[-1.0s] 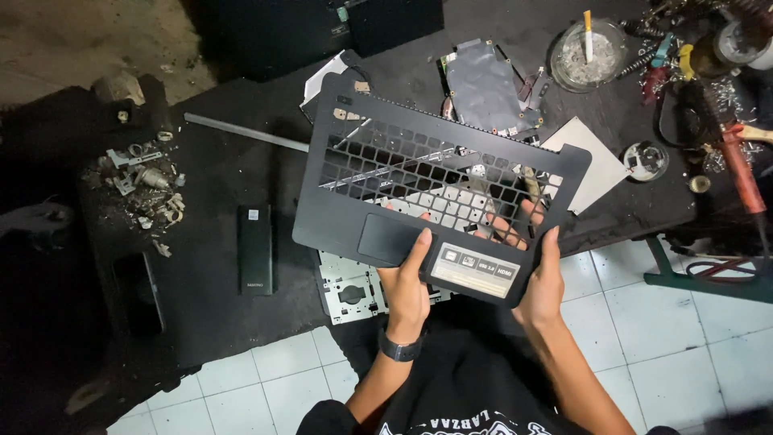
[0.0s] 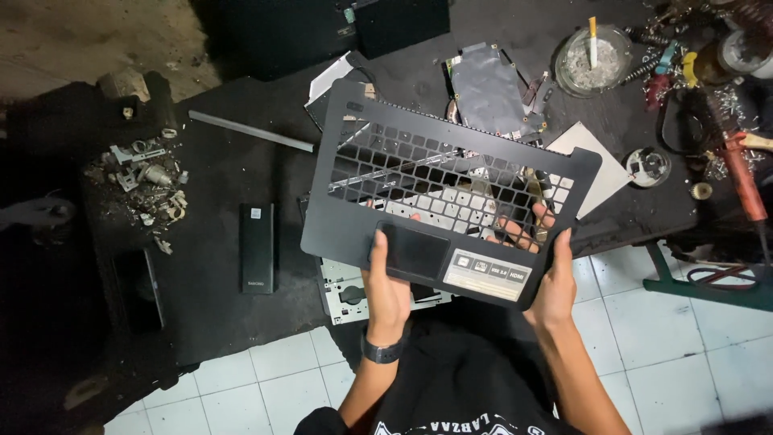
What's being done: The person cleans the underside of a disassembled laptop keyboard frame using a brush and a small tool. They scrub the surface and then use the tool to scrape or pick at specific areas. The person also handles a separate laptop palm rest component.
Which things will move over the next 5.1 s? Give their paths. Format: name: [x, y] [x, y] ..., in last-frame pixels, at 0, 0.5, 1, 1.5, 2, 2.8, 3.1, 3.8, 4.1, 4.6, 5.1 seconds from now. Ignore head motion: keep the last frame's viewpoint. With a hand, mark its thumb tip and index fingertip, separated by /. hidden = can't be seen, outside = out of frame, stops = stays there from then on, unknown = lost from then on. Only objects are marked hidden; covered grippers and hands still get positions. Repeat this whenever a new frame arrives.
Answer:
black laptop palm rest keyboard frame: [447, 198] [445, 197] [445, 196] [439, 194] [460, 211] [561, 164] [558, 171] [356, 263] [386, 247] [389, 215] [396, 213]
left hand: [383, 230]/[382, 211] [383, 233]/[376, 208] [408, 251]/[395, 219] [426, 254]/[410, 215] [309, 288]/[335, 308] [407, 273]/[394, 236] [394, 256]/[414, 213] [352, 238]/[385, 203] [349, 257]/[404, 213] [338, 243]/[392, 201] [340, 241]/[388, 201]
right hand: [569, 221]/[521, 208] [572, 217]/[524, 210] [569, 218]/[536, 197] [564, 207]/[520, 198] [573, 223]/[551, 210] [512, 252]/[510, 234] [534, 237]/[521, 239] [408, 333]/[392, 297] [439, 298]/[422, 284] [436, 298]/[429, 273] [446, 287]/[446, 264]

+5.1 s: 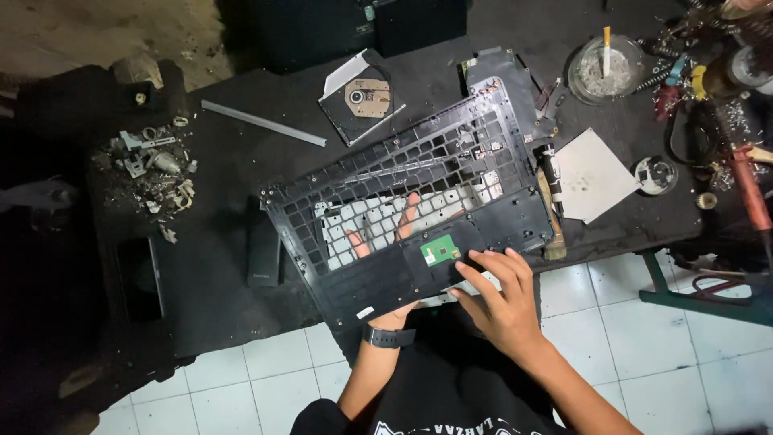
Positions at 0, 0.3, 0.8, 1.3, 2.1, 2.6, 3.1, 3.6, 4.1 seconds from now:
black laptop palm rest keyboard frame: [407, 210] [404, 208] [398, 209] [403, 210] [401, 218] [415, 231] [427, 198] [429, 197] [414, 199]
right hand: [454, 286]/[456, 262] [454, 282]/[458, 256] [445, 286]/[437, 272] [459, 274]/[450, 273] [455, 285]/[452, 285] [513, 238]/[509, 217] [518, 230]/[523, 216] [520, 232]/[523, 218] [509, 234]/[513, 218]

